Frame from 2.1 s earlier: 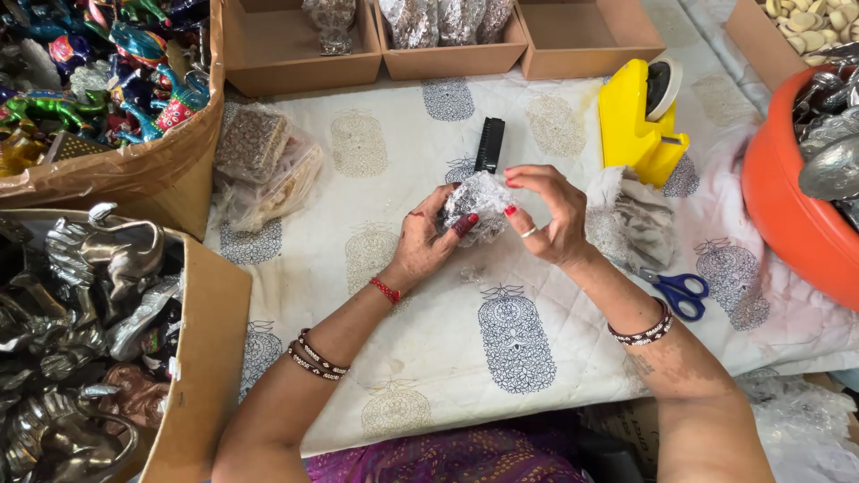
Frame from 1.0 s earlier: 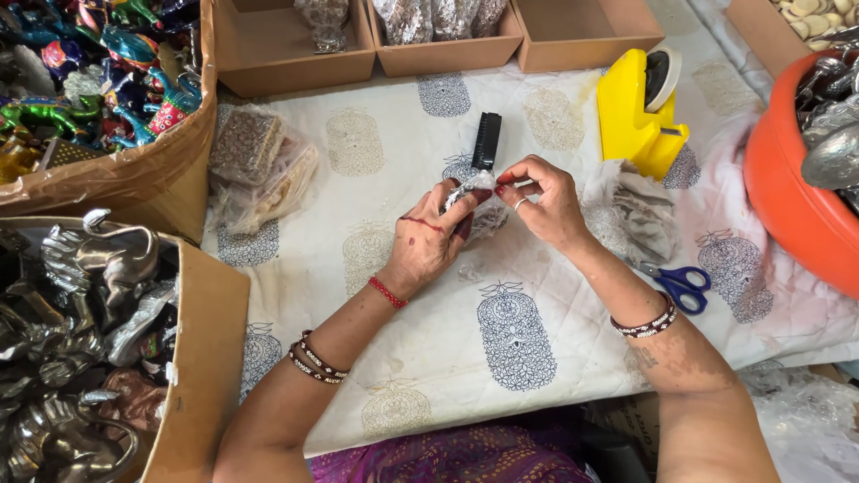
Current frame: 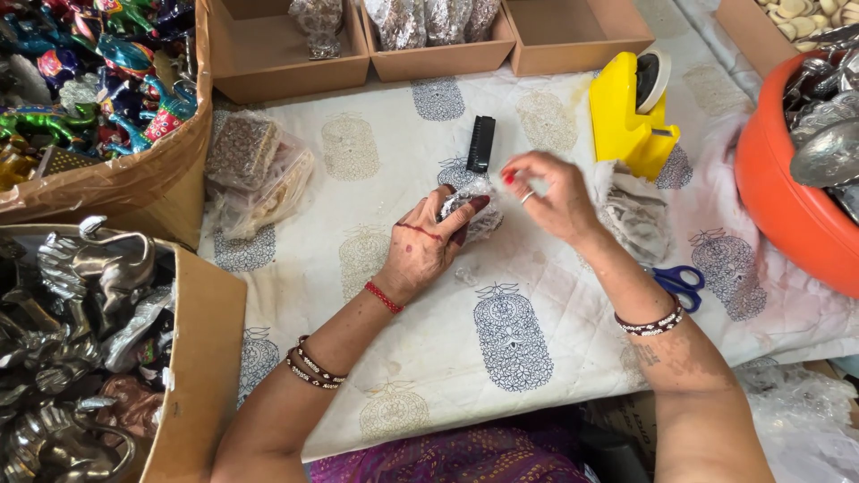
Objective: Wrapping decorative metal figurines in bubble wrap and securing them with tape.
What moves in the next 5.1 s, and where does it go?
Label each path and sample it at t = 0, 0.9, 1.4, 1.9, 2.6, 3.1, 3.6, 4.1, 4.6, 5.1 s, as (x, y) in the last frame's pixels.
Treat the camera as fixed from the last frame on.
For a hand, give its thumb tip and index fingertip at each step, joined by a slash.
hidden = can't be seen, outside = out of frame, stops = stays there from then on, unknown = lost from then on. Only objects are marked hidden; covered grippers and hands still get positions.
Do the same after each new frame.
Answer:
piece of clear tape: hidden hidden hidden (665, 131) (663, 142) (676, 161) (546, 170) (486, 203) (490, 197) (489, 193)
right hand: (509, 182)/(505, 173) (664, 118)/(663, 122) (662, 118)/(660, 117) (677, 119)/(677, 119) (670, 144)/(670, 149) (682, 158)/(688, 160) (552, 166)/(549, 165) (494, 209)/(498, 210) (496, 199)/(501, 190) (494, 200)/(491, 195)

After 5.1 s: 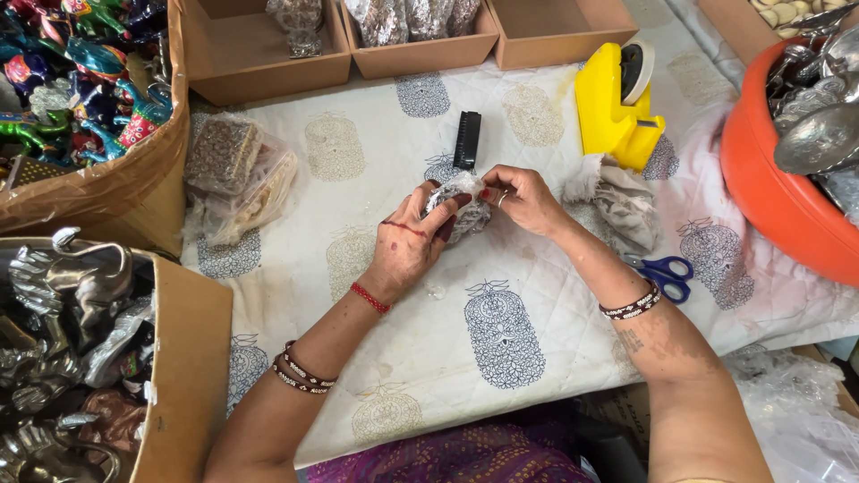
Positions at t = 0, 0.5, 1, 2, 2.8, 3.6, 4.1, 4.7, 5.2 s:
dark metal lion figurine: (455, 212) (456, 212) (455, 208) (437, 189) (452, 208) (441, 192) (442, 202) (442, 219) (440, 227)
clear bubble wrap sheet: (460, 201) (461, 202) (457, 200) (429, 181) (438, 198) (423, 179) (435, 192) (432, 196) (434, 199)
left hand: (450, 224)/(464, 199) (451, 227)/(468, 200) (446, 223)/(433, 170) (416, 201)/(386, 152) (433, 243)/(444, 183) (421, 214)/(419, 193) (431, 207)/(427, 201) (418, 217)/(428, 205) (419, 219)/(427, 201)
right hand: (482, 196)/(478, 191) (512, 161)/(509, 158) (473, 194)/(476, 168) (450, 230)/(452, 180) (465, 225)/(456, 163) (460, 208)/(458, 175) (456, 216)/(450, 193) (467, 204)/(470, 200) (477, 204)/(479, 197)

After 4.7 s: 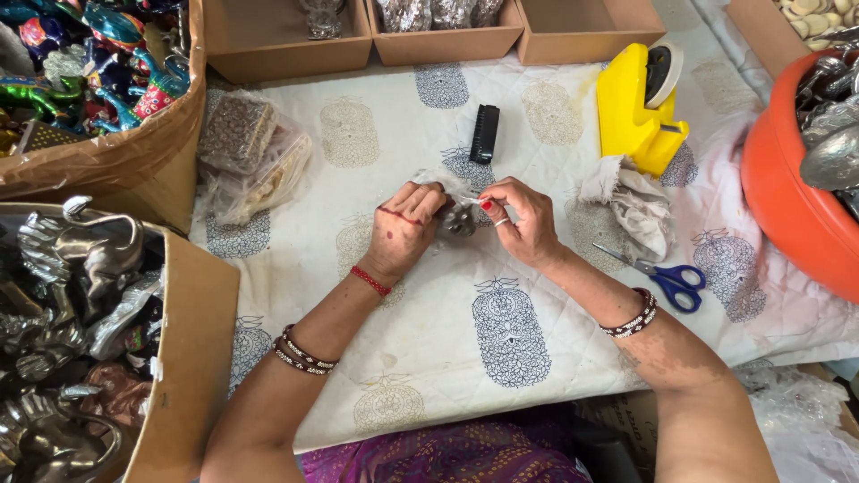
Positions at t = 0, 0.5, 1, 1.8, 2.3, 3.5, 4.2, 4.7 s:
dark metal lion figurine: (456, 215) (453, 223) (440, 217) (472, 234) (473, 241) (456, 246) stops
clear bubble wrap sheet: (448, 190) (450, 193) (440, 206) (482, 242) (479, 246) (455, 234) (455, 219) (465, 207)
left hand: (432, 211)/(443, 200) (433, 213)/(443, 195) (410, 189)/(401, 156) (454, 226)/(455, 194) (462, 235)/(467, 204) (434, 205)/(442, 190) (421, 172)/(417, 183) (430, 198)/(430, 197)
right hand: (483, 200)/(486, 197) (493, 201)/(496, 195) (468, 222)/(479, 227) (478, 199)/(470, 174) (486, 239)/(473, 169) (468, 218)/(471, 194) (484, 202)/(484, 199) (482, 207)/(486, 175)

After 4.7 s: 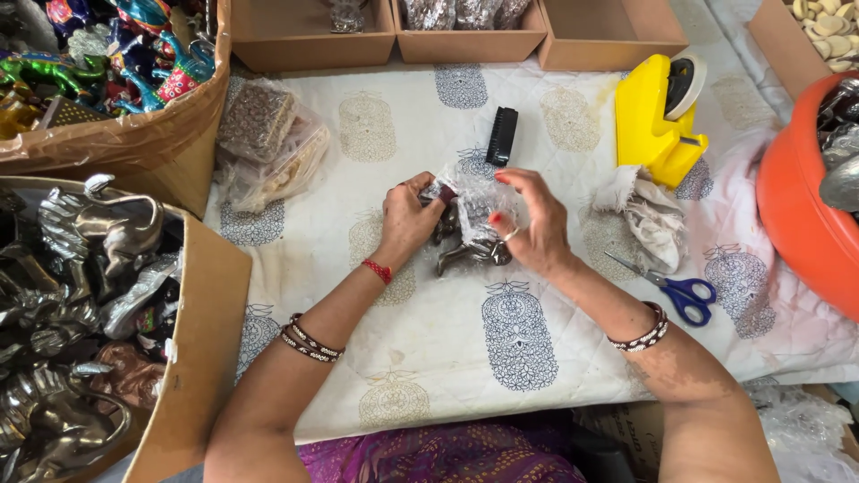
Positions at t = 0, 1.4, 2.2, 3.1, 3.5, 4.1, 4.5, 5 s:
dark metal lion figurine: (468, 241) (468, 241) (468, 241) (468, 241) (468, 241) (468, 241) (466, 241) (490, 200)
clear bubble wrap sheet: (479, 207) (489, 193) (522, 208) (477, 191) (485, 195) (488, 197) (500, 196) (467, 200)
left hand: (444, 196)/(444, 195) (459, 192)/(450, 194) (448, 200)/(450, 176) (441, 174)/(436, 179) (448, 185)/(449, 162) (452, 193)/(444, 159) (441, 185)/(439, 159) (452, 199)/(449, 170)
right hand: (498, 207)/(502, 175) (521, 179)/(506, 188) (616, 144)/(574, 168) (500, 205)/(507, 193) (496, 201)/(514, 160) (540, 186)/(536, 183) (469, 273)/(459, 224) (496, 206)/(493, 186)

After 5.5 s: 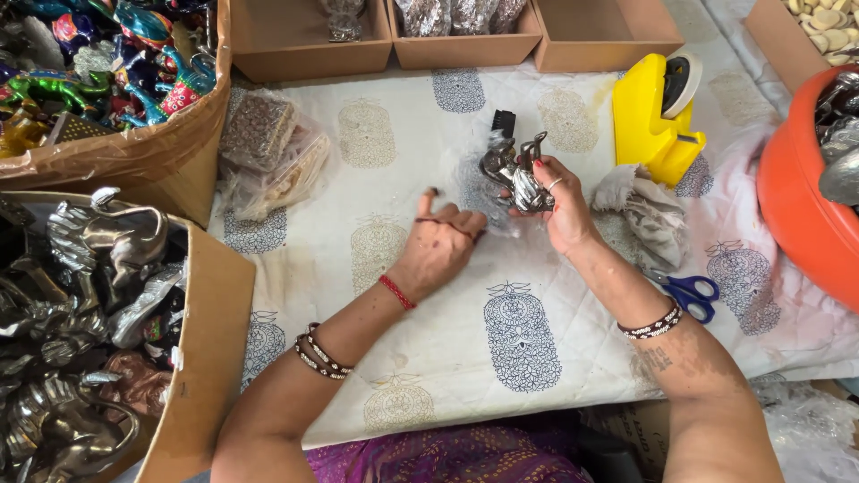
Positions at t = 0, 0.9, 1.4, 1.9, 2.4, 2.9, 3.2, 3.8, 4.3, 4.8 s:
dark metal lion figurine: (518, 173) (521, 170) (492, 193) (501, 183) (494, 188) (482, 191) (488, 189) (486, 189) (484, 189) (468, 211)
clear bubble wrap sheet: (478, 195) (507, 237) (496, 241) (501, 235) (496, 236) (484, 234) (478, 236) (481, 237) (462, 230) (496, 195)
left hand: (478, 228)/(474, 226) (480, 209)/(460, 184) (458, 200)/(450, 172) (459, 204)/(455, 173) (459, 207)/(445, 162) (454, 211)/(437, 167) (425, 209)/(412, 167) (451, 215)/(455, 204) (425, 186)/(412, 163) (423, 191)/(411, 158)
right hand: (540, 164)/(522, 164) (537, 167)/(528, 156) (500, 206)/(497, 183) (515, 188)/(507, 173) (508, 190)/(499, 178) (494, 196)/(487, 181) (501, 190)/(494, 178) (500, 190)/(492, 178) (495, 203)/(488, 182) (474, 227)/(474, 198)

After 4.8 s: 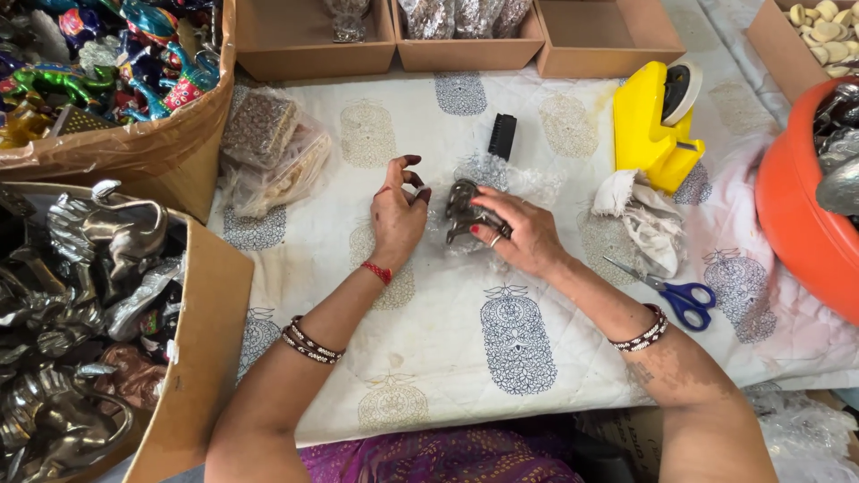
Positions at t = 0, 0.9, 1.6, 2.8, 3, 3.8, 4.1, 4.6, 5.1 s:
dark metal lion figurine: (471, 215) (473, 217) (470, 220) (490, 230) stops
clear bubble wrap sheet: (499, 199) (501, 189) (495, 179) (487, 175) (484, 159) (491, 212) (487, 215) (510, 225) (506, 232)
left hand: (426, 194)/(415, 161) (497, 289)/(501, 285) (439, 214)/(443, 199) (474, 196)/(449, 152) (482, 182)/(451, 141) (483, 256)/(498, 240) (489, 263)/(506, 255) (478, 253)/(497, 240) (488, 242)/(480, 201)
right hand: (477, 230)/(477, 202) (477, 244)/(471, 213) (513, 236)/(478, 240) (516, 183)/(520, 156) (524, 176)/(528, 151) (529, 170)/(528, 155) (521, 195)/(514, 178) (541, 213)/(519, 207) (548, 242)/(535, 233)

